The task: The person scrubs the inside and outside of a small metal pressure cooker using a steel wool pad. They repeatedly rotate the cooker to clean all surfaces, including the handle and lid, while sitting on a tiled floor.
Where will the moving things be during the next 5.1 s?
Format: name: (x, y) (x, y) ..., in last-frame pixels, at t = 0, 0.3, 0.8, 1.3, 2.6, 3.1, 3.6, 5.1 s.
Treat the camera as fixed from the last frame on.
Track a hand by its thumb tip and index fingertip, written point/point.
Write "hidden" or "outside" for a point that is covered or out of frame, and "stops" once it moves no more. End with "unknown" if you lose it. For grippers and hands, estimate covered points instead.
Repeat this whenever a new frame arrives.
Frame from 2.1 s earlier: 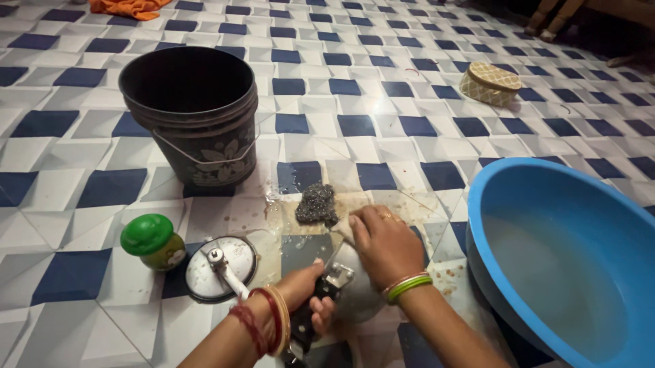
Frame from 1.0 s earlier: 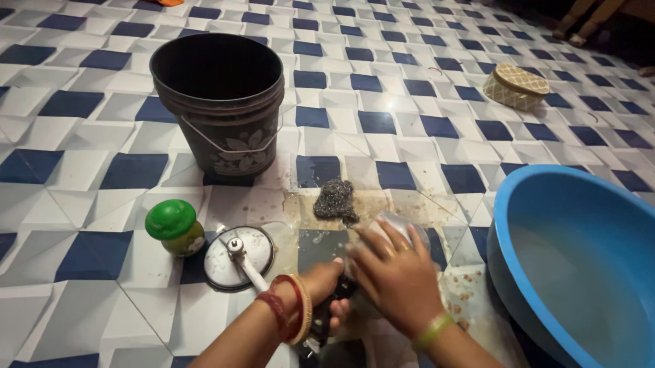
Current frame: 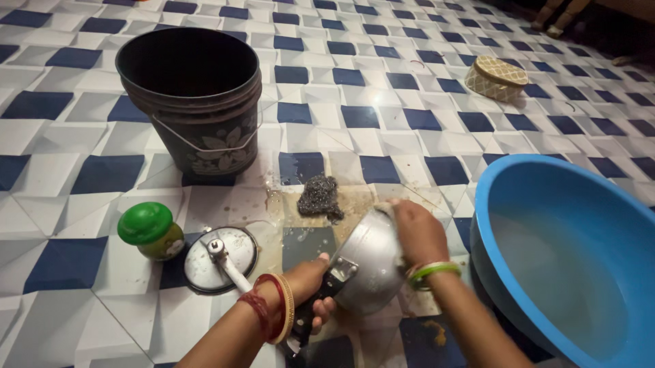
small metal pressure cooker: (368, 261) (372, 266) (364, 268) (363, 280) (352, 267) (353, 255) (371, 261) (362, 304)
beige scrubbing pad: (386, 208) (384, 213) (378, 212) (380, 225) (396, 250) (381, 267) hidden (373, 246)
left hand: (327, 256)/(331, 289) (334, 259)/(333, 295) (320, 304)/(315, 255) (313, 311)/(318, 263) (324, 315)/(317, 283) (317, 308)/(314, 279) (334, 309)/(316, 278) (340, 256)/(345, 269)
right hand: (396, 217)/(387, 231) (393, 215)/(391, 208) (376, 213)/(374, 212) (384, 226)/(379, 221) (406, 252)/(407, 231) (381, 276)/(389, 250) (332, 273)/(333, 262) (382, 247)/(374, 240)

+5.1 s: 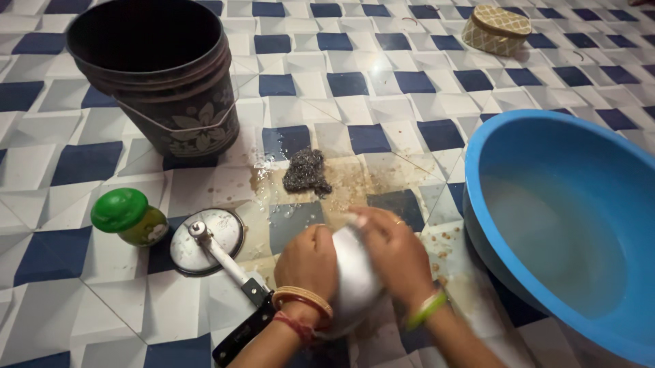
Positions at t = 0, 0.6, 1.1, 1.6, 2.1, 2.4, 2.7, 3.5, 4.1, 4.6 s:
small metal pressure cooker: (346, 278) (344, 272) (340, 259) (328, 248) (332, 245) (331, 254) (340, 257) (368, 291) (373, 283) (371, 304)
beige scrubbing pad: (353, 219) (359, 219) (367, 206) (367, 211) (370, 214) (361, 207) (350, 199) (374, 233) (394, 243) (337, 252)
pressure cooker lid with handle: (207, 241) (207, 241) (207, 241) (207, 241) (207, 241) (207, 241) (207, 241) (199, 245) (202, 251) (195, 258)
left hand: (320, 232)/(328, 244) (312, 217)/(316, 250) (317, 202)/(312, 239) (294, 196)/(300, 213) (298, 193)/(303, 218) (314, 190)/(315, 218) (318, 185)/(323, 219) (346, 231)/(341, 265) (379, 283)/(356, 293) (361, 334)/(343, 323)
right hand: (361, 220)/(355, 213) (367, 210)/(355, 220) (379, 198)/(362, 199) (377, 207)/(370, 193) (374, 212)/(371, 195) (345, 222)/(343, 206) (358, 205)/(350, 200) (381, 220)/(362, 221) (396, 247)/(393, 230) (351, 252)/(345, 236)

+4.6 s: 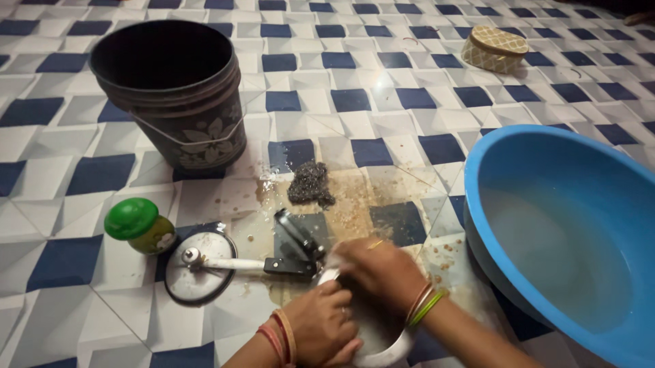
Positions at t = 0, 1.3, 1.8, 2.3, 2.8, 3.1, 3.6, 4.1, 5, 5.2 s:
small metal pressure cooker: (366, 315) (393, 259) (404, 243) (403, 241) (405, 238) (406, 232) (406, 227) (407, 231) stops
beige scrubbing pad: (333, 263) (358, 260) (365, 278) (343, 305) (353, 304) (360, 303) (401, 279) (368, 275) (367, 270) (367, 269)
left hand: (356, 345)/(339, 334) (342, 304)/(321, 295) (326, 263)/(366, 290) (313, 262)/(357, 285) (317, 261)/(362, 289) (334, 258)/(367, 272) (341, 267)/(373, 274) (314, 270)/(358, 291) (301, 258)/(353, 293) (308, 258)/(359, 291)
right hand: (347, 262)/(341, 246) (356, 261)/(360, 250) (370, 300)/(366, 282) (345, 328)/(346, 306) (351, 324)/(349, 303) (364, 296)/(374, 283) (389, 278)/(390, 288) (361, 293)/(368, 283) (338, 317)/(339, 311) (349, 316)/(349, 303)

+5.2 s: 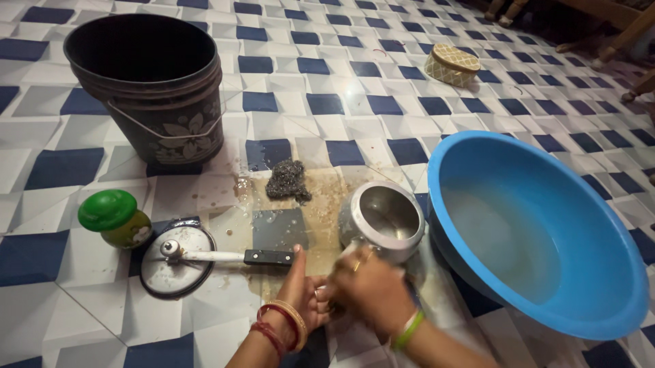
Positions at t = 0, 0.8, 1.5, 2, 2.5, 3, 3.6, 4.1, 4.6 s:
small metal pressure cooker: (382, 223) (380, 223) (371, 259) (370, 265) (373, 269) (376, 279) (380, 282) (377, 277) (375, 263)
beige scrubbing pad: (351, 252) (397, 224) (352, 270) (339, 251) (351, 222) (349, 233) (369, 222) (355, 222) (344, 245)
left hand: (293, 248)/(341, 279) (348, 285)/(333, 260) (320, 289)/(315, 259) (322, 290)/(327, 252) (321, 292)/(328, 253) (323, 295)/(327, 265) (327, 297)/(317, 284) (329, 294)/(322, 276) (331, 292)/(321, 280)
right hand: (335, 296)/(335, 285) (390, 238)/(391, 229) (351, 301)/(335, 291) (348, 265)/(340, 255) (351, 224)/(353, 221) (350, 226)/(353, 234) (362, 222)/(368, 236) (359, 228)/(364, 220) (348, 269)/(344, 254)

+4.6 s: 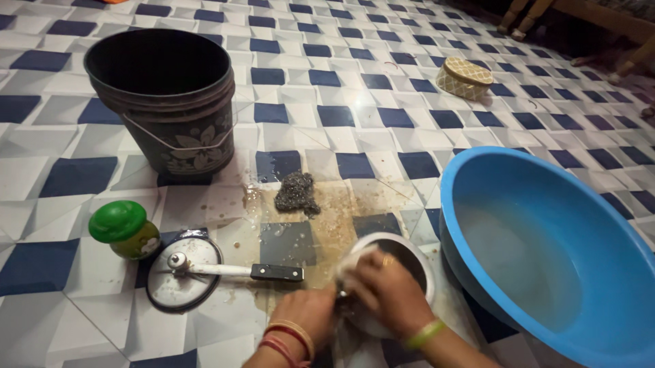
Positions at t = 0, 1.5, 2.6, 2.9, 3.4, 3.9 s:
beige scrubbing pad: (353, 264) (407, 307) (346, 232) (356, 224) (362, 233) (368, 233)
left hand: (338, 311)/(328, 299) (327, 319)/(325, 268) (314, 314)/(317, 293) (316, 311)/(318, 292) (337, 311)/(317, 295) (340, 313)/(319, 302)
right hand: (357, 289)/(353, 273) (410, 335)/(391, 327) (334, 242)/(338, 237) (352, 230)/(355, 242) (356, 232)/(361, 239) (363, 234)/(372, 244)

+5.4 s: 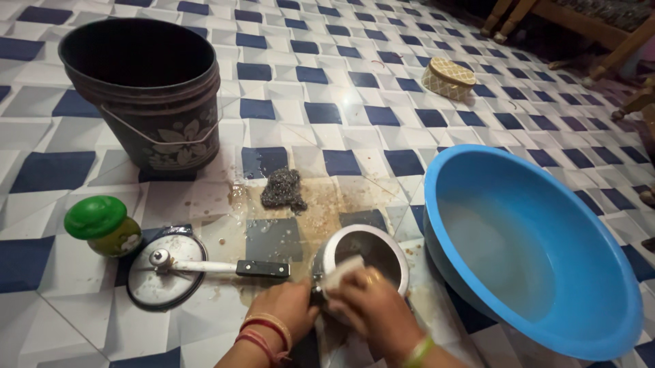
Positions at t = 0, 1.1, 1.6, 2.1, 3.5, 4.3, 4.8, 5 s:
small metal pressure cooker: (361, 271) (360, 269) (351, 265) (330, 250) (336, 248) (330, 253) (319, 259) (324, 241)
beige scrubbing pad: (343, 273) (336, 221) (382, 231) (380, 233) (305, 242) (301, 213) (314, 215) (297, 232)
left hand: (316, 308)/(303, 295) (318, 307)/(302, 295) (320, 305)/(301, 299) (320, 285)/(303, 301) (285, 253)/(292, 288) (286, 287)/(263, 286) (281, 280)/(270, 257) (276, 270)/(276, 245)
right hand: (331, 303)/(329, 289) (326, 243)/(325, 237) (382, 246)/(386, 229) (373, 240)/(378, 222) (318, 284)/(296, 260) (289, 257)/(282, 232) (309, 229)/(309, 212) (303, 261)/(302, 235)

